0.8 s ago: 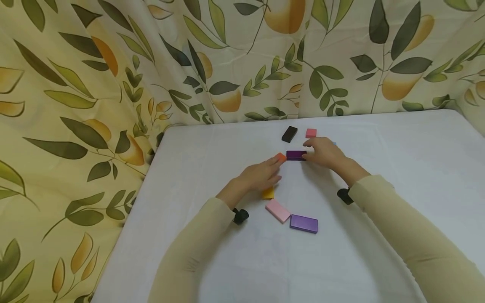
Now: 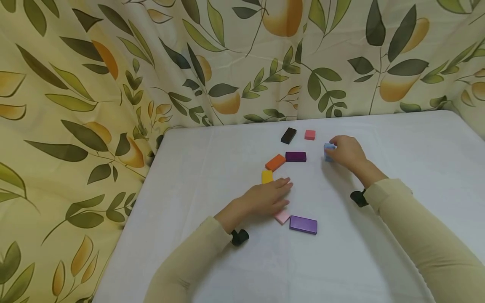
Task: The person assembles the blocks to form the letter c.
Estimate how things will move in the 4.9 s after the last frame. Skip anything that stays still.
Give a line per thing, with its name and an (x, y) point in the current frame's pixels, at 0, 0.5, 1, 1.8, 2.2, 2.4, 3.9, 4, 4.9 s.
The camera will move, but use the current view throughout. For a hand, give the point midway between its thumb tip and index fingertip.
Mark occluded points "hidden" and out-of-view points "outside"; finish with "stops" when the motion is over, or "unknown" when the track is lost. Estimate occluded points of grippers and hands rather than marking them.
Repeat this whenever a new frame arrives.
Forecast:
light blue rectangular block: (330, 152) (330, 152) (329, 152) (330, 159) (331, 166) (330, 167) (333, 185) (334, 185) (333, 196)
left hand: (299, 194) (312, 210) (321, 222) (320, 227) (321, 227) unknown
right hand: (336, 147) (340, 147) (336, 147) (337, 155) (337, 162) (336, 164) (338, 184) (338, 184) (338, 195)

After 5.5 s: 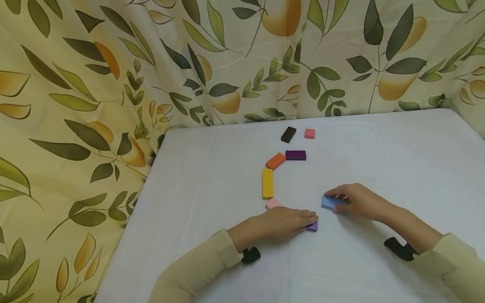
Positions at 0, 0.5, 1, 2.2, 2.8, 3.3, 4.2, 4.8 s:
light blue rectangular block: (333, 204) (332, 212) (332, 217) stops
right hand: (337, 203) (334, 212) (333, 217) (332, 222) (333, 222) (333, 221) (321, 183) (310, 150)

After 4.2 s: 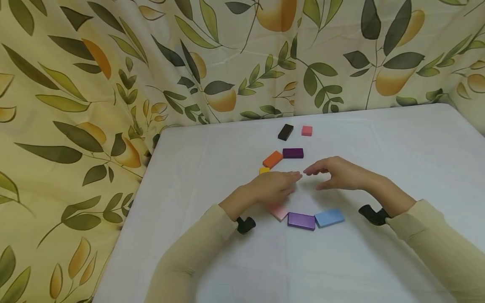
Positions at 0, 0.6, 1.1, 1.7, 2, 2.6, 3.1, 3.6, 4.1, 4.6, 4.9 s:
black rectangular block: (286, 132) (286, 132) (286, 132) (284, 134) (282, 135) (282, 135) (291, 132) (310, 141) (313, 148) stops
left hand: (307, 183) (295, 162) (301, 159) (304, 160) stops
right hand: (319, 182) (307, 148) (303, 135) (296, 136) (292, 136) (290, 135) (299, 135) (316, 145) (319, 151) stops

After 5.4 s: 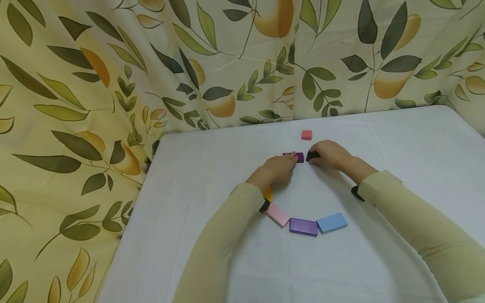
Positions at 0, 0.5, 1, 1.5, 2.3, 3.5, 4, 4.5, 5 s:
right hand: (318, 158) (318, 159) (317, 161) (317, 160) (315, 161) (324, 140) (318, 136) stops

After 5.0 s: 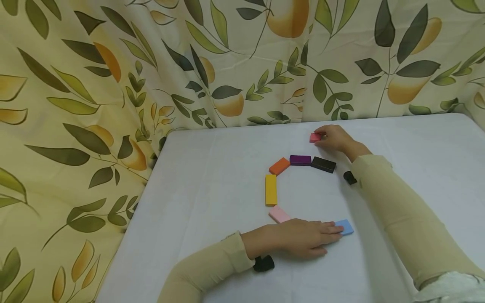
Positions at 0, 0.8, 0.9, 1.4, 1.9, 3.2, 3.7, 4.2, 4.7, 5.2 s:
small coral pink square block: (315, 138) (333, 147) (337, 148) (353, 160) (358, 173) (358, 202) (358, 208) (359, 214) (359, 217) (359, 218)
right hand: (324, 138) (342, 148) (346, 149) (361, 162) (367, 175) (366, 205) (366, 212) (368, 217) (367, 222) (367, 223)

